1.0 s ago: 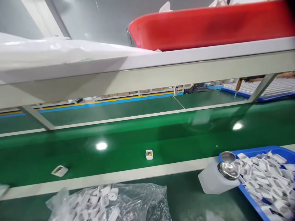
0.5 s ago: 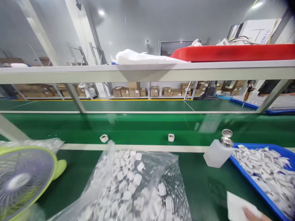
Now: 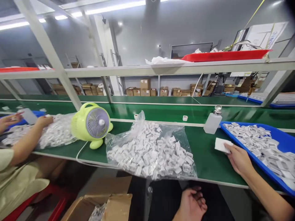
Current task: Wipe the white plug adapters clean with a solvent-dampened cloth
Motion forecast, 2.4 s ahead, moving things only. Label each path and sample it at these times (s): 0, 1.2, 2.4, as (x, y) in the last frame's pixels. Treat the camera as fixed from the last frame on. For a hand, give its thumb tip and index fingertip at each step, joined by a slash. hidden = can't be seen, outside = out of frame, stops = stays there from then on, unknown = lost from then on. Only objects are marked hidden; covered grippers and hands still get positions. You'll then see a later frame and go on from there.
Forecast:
left hand: (194, 184)/(199, 188) (196, 148)/(195, 150) (204, 161)/(211, 154)

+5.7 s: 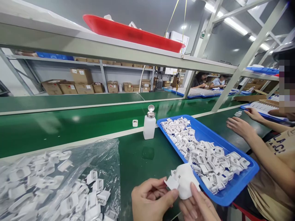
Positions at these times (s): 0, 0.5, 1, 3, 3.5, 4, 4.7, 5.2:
white cleaning cloth: hidden hidden (184, 183) hidden hidden (184, 195) (166, 164) (171, 163)
white plug adapter: (172, 182) (174, 185) (173, 184) (188, 163) hidden hidden hidden hidden
left hand: (178, 188)/(169, 181) (182, 192)/(171, 185) (173, 181)/(170, 186) (188, 166)/(189, 165) (205, 158)/(202, 140) (118, 193)/(119, 167) (98, 197)/(108, 205) (153, 193)/(165, 190)

